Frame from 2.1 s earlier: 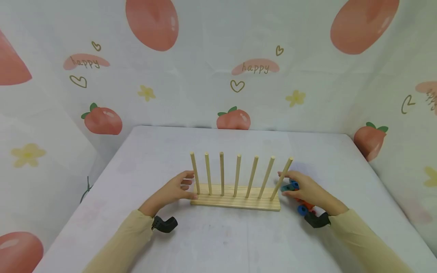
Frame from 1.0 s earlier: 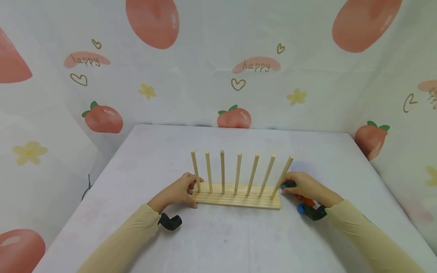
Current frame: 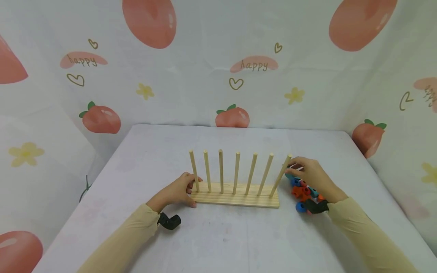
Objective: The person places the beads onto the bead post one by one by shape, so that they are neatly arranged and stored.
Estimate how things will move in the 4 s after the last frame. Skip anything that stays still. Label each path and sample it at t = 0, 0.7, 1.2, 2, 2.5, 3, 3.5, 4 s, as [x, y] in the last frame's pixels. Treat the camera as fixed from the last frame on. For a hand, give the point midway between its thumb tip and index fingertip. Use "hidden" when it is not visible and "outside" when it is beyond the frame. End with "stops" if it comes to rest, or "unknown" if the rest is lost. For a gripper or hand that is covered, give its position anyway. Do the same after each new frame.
teal semicircular wooden bead: [290, 168] [306, 144] [281, 147] [248, 144] [240, 149] [240, 151] [238, 154] [237, 161]
right hand: [286, 171] [309, 139] [287, 141] [251, 146] [239, 151] [237, 152] [236, 154] [237, 160]

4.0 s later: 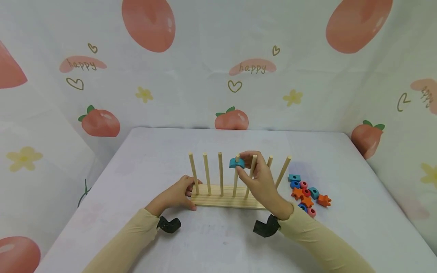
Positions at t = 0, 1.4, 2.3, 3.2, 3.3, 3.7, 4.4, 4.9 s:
teal semicircular wooden bead: [237, 163] [234, 191] [234, 195] stops
right hand: [237, 162] [234, 193] [234, 193] [234, 194] [234, 194] [234, 193] [249, 194] [295, 167]

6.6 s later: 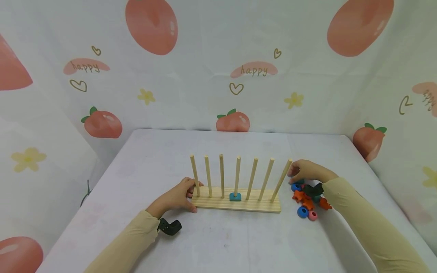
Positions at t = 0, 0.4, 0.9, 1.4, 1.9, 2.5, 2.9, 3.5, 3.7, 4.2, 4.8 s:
teal semicircular wooden bead: [298, 181] [298, 180] [294, 161] [298, 142] [298, 135] [263, 143] [246, 150] [239, 155] [238, 156] [237, 166] [236, 191]
right hand: [289, 181] [289, 177] [293, 156] [301, 140] [303, 137] [262, 143] [245, 153] [236, 156] [235, 156] [235, 167] [234, 191]

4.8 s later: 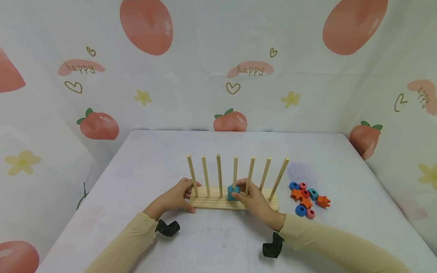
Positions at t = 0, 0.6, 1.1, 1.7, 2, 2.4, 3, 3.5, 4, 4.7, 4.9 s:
right hand: [232, 191] [233, 195] [233, 195] [234, 192] [243, 194] [269, 197] [331, 169] [321, 182] [312, 193] stops

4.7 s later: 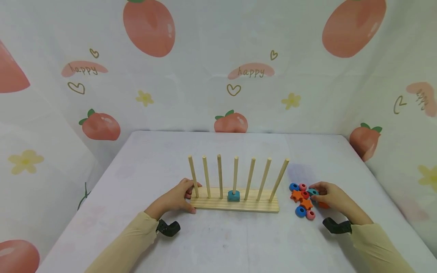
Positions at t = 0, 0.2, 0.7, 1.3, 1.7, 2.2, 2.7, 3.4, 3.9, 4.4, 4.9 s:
teal semicircular wooden bead: [313, 192] [314, 190] [312, 168] [291, 141] [265, 141] [242, 153] [237, 155] [236, 160] [235, 172] [234, 189] [233, 192]
right hand: [311, 194] [312, 191] [307, 169] [290, 141] [264, 144] [240, 155] [234, 156] [233, 161] [234, 173] [232, 190] [232, 193]

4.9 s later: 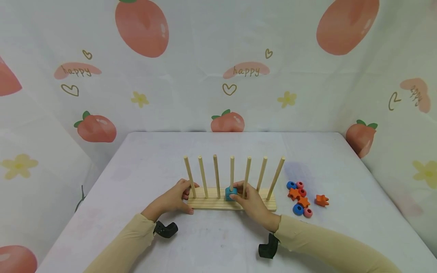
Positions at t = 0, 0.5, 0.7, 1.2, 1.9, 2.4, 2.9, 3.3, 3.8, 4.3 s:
right hand: [229, 193] [229, 193] [230, 193] [230, 190] [250, 195] [279, 185] [301, 169] [295, 182] [292, 197] [292, 196]

